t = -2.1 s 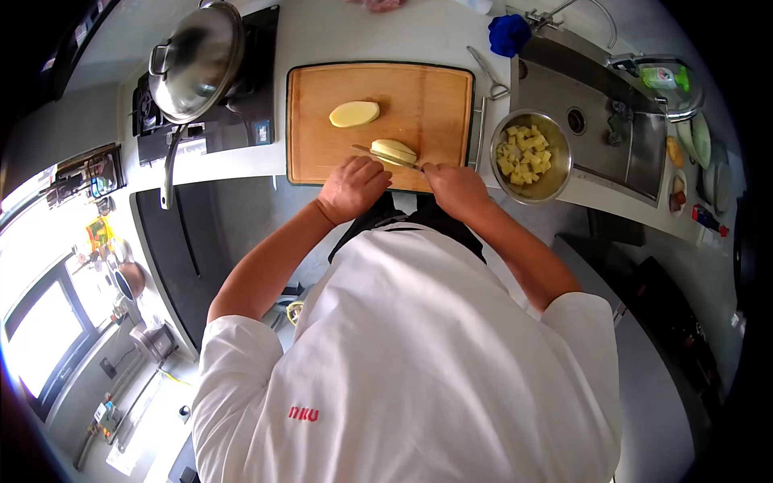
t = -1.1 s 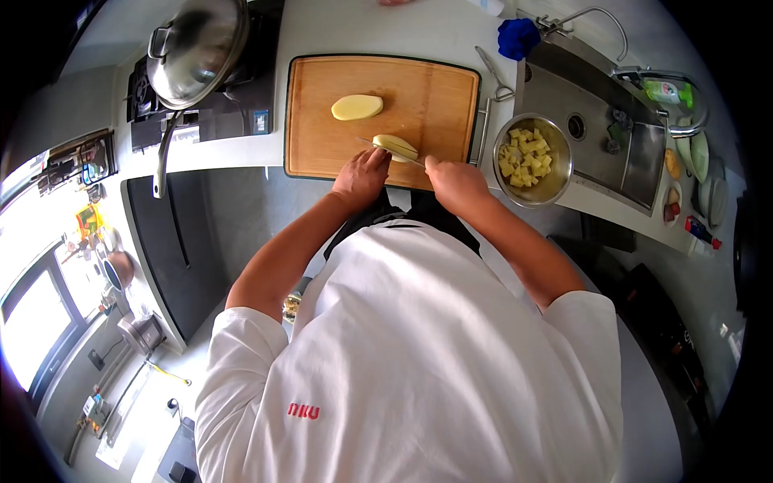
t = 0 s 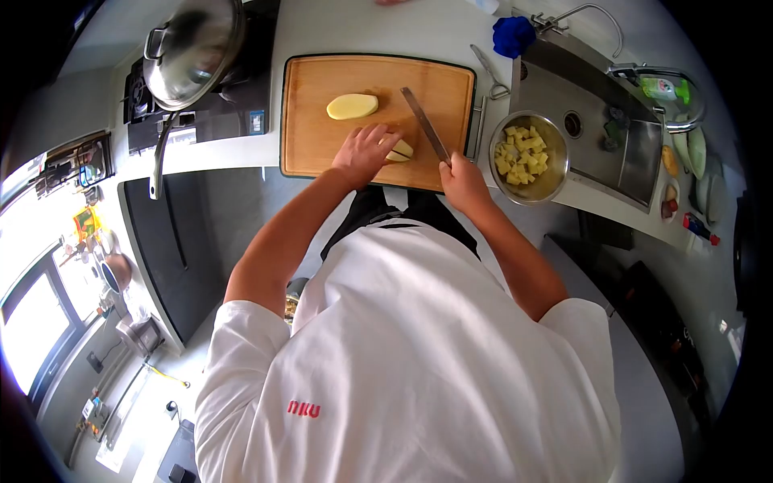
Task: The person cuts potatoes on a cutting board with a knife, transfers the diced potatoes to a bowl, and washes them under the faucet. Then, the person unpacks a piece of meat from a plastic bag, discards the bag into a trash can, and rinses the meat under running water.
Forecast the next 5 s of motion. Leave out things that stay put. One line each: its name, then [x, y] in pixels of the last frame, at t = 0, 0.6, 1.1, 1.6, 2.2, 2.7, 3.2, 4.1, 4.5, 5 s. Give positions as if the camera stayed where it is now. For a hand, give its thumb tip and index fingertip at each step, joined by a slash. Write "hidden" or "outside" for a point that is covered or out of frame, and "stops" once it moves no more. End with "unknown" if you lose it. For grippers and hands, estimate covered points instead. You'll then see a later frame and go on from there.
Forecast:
steel cleaver knife: [428, 128] [418, 130] [411, 141] [412, 147] [409, 148] [406, 158] [402, 159] [397, 162] [404, 162] [530, 199]
peeled potato half: [397, 150] [392, 136] [398, 132] [398, 131] [397, 132] [394, 134] [392, 135] [386, 139] [387, 136] [418, 138]
left hand: [387, 157]/[399, 136] [392, 150]/[385, 128] [389, 150]/[400, 140] [387, 152]/[399, 140] [385, 152]/[395, 143] [377, 156]/[387, 147] [377, 155]/[384, 147] [371, 156]/[376, 150] [371, 150]/[378, 145] [514, 206]/[521, 189]
right hand: [441, 164]/[448, 167] [434, 159]/[441, 166] [433, 173]/[437, 174] [432, 178]/[438, 181] [429, 178]/[434, 181] [424, 188]/[433, 193] [421, 189]/[430, 192] [415, 192]/[426, 196] [426, 196]/[432, 199] [538, 244]/[546, 231]

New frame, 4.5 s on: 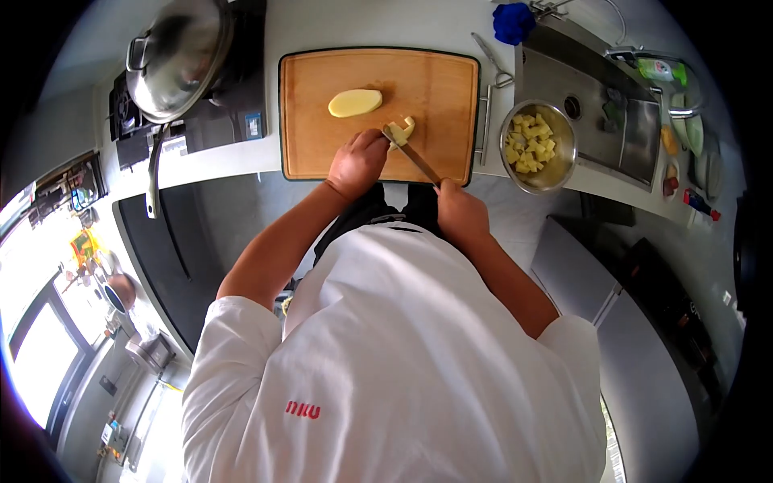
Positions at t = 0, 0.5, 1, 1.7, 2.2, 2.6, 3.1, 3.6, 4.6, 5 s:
steel cleaver knife: [415, 158] [544, 189] [544, 188] [405, 160] [401, 157] [402, 162] [399, 165] [398, 165] [447, 150] [421, 151]
peeled potato half: [396, 133] [436, 135] [418, 135] [399, 135] [395, 136] [392, 138] [393, 138] [393, 138] [398, 139] [450, 139]
left hand: [381, 148]/[388, 143] [532, 199]/[538, 181] [548, 137]/[545, 124] [385, 156]/[385, 151] [379, 155]/[386, 148] [376, 155]/[378, 150] [378, 152]/[376, 152] [377, 153]/[376, 152] [396, 162]/[382, 124] [428, 148]/[414, 109]
right hand: [440, 192]/[447, 194] [553, 234]/[560, 220] [552, 238]/[560, 225] [427, 192]/[434, 195] [427, 187]/[432, 191] [423, 190]/[432, 194] [421, 194]/[430, 198] [420, 195]/[429, 199] [452, 184]/[457, 199] [409, 180]/[404, 191]

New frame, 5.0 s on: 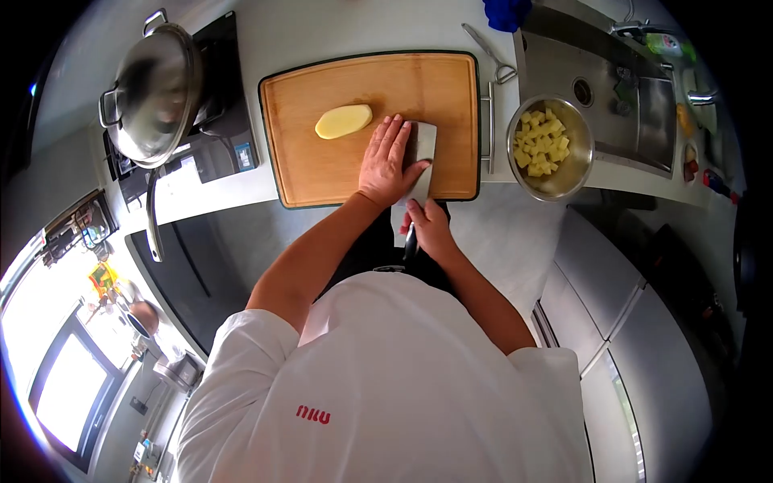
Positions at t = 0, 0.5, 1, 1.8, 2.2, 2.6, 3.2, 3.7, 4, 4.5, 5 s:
steel cleaver knife: [422, 165] [516, 177] [583, 200] [411, 157] [384, 161] [384, 161] [375, 154] [380, 157] [384, 157] [387, 168] [386, 168]
peeled potato half: [446, 155] [524, 154] hidden hidden hidden hidden hidden hidden hidden hidden hidden
peeled potato half: [343, 121] [343, 121] [343, 121] [369, 152] [368, 153] [367, 152] [366, 152] [371, 159] [377, 157] [367, 156] [367, 154]
left hand: [427, 164]/[406, 123] [523, 165]/[534, 137] [505, 121]/[510, 83] [371, 179]/[375, 157] [370, 177]/[374, 161] [369, 174]/[373, 159] [370, 174]/[373, 159] [355, 156]/[360, 141] [358, 155]/[358, 152] [356, 189]/[361, 167] [364, 186]/[365, 165]
right hand: [411, 200]/[408, 211] [485, 215]/[476, 222] [563, 243]/[553, 251] [444, 183]/[455, 187] [416, 178]/[428, 179] [418, 177]/[429, 176] [420, 171]/[421, 166] [417, 173]/[413, 164] [418, 174]/[414, 165] [417, 184]/[424, 179] [419, 185]/[425, 181]

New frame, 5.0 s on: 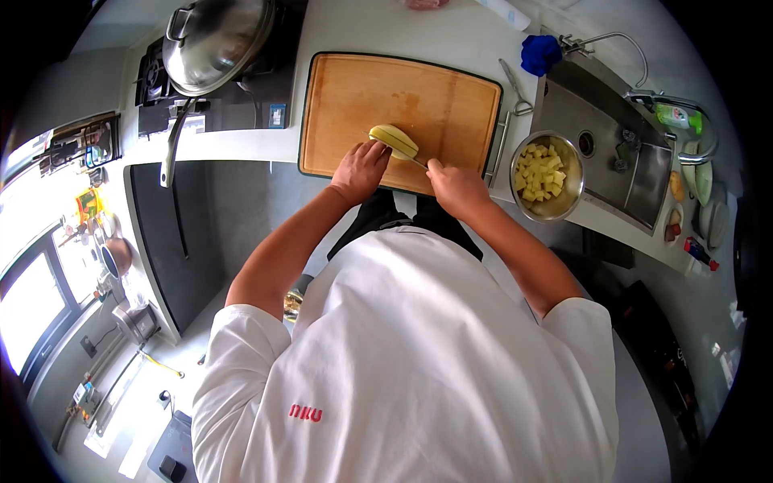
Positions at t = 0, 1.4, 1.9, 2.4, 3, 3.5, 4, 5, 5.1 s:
steel cleaver knife: [408, 156] [410, 159] [447, 144] [433, 137] [416, 138] [416, 140] [416, 141] [413, 150] [411, 154]
peeled potato half: [394, 141] [408, 149] [404, 148] [397, 134] [401, 128] [400, 128] [401, 131] [397, 134] [395, 136]
left hand: [383, 168]/[390, 150] [392, 143]/[412, 127] [389, 160]/[411, 131] [400, 148]/[389, 124] [395, 148]/[405, 135] [391, 147]/[403, 136] [392, 148]/[404, 136] [387, 153]/[397, 141] [386, 156]/[394, 145]
right hand: [433, 177]/[438, 175] [429, 175]/[430, 170] [461, 176]/[468, 183] [447, 169]/[454, 175] [438, 168]/[446, 171] [443, 174]/[447, 173] [438, 171]/[446, 174] [433, 179]/[442, 183] [431, 181]/[441, 185]

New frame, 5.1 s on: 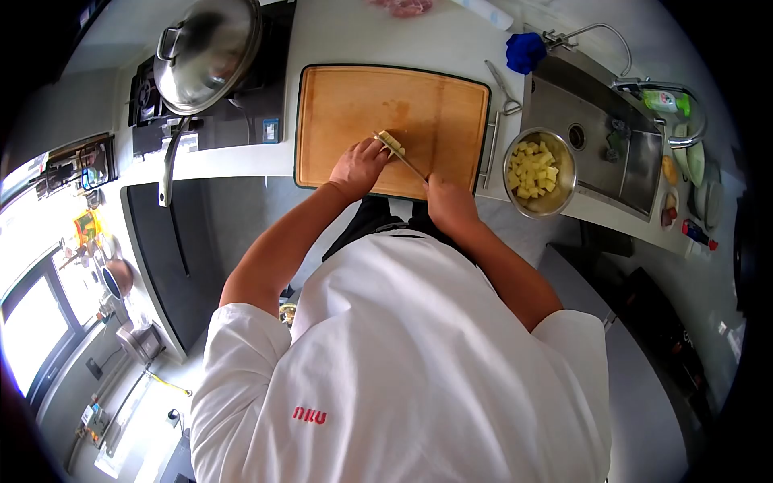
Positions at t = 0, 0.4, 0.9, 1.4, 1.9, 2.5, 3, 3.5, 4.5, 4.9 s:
steel cleaver knife: [405, 161] [404, 162] [404, 157] [408, 153] [399, 165] [397, 156] [395, 170] [393, 170] [391, 172] [394, 158]
left hand: [380, 164]/[387, 153] [378, 165]/[385, 156] [376, 166]/[382, 155] [370, 168]/[377, 157] [372, 167]/[382, 157] [371, 167]/[382, 156] [369, 171]/[374, 164] stops
right hand: [426, 186]/[436, 189] [425, 188]/[436, 191] [428, 188]/[434, 189] [431, 187]/[438, 188] [418, 189]/[428, 193] [415, 180]/[424, 184] [413, 193]/[424, 196] [412, 193]/[422, 197] [409, 194]/[421, 199] [406, 183]/[417, 189]

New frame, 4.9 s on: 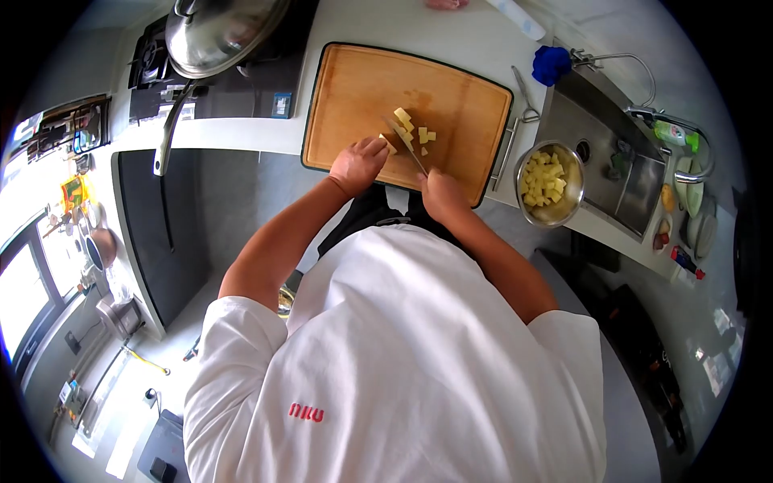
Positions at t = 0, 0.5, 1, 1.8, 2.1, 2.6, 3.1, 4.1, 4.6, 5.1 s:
steel cleaver knife: [411, 150] [405, 166] [405, 165] [410, 151] [411, 148] [442, 176] [465, 170] [493, 173] [557, 238] [556, 250]
peeled potato half: [402, 134] [401, 140] [402, 141] [407, 133] [409, 132] [416, 128] [419, 133] [500, 163] [569, 193] hidden
left hand: [380, 160]/[385, 153] [379, 161]/[381, 156] [379, 161]/[381, 158] [386, 150]/[386, 147] [367, 141]/[366, 127] [422, 186]/[423, 136] [422, 170]/[419, 111] [504, 180]/[516, 152] [568, 188]/[581, 172] [501, 175]/[500, 162]
right hand: [420, 176]/[429, 183] [418, 187]/[429, 195] [417, 188]/[428, 198] [418, 175]/[429, 180] [442, 176]/[449, 175] [468, 198]/[468, 181] [463, 196]/[459, 212] [463, 195]/[451, 201] [536, 255]/[524, 262] [532, 273]/[519, 278]

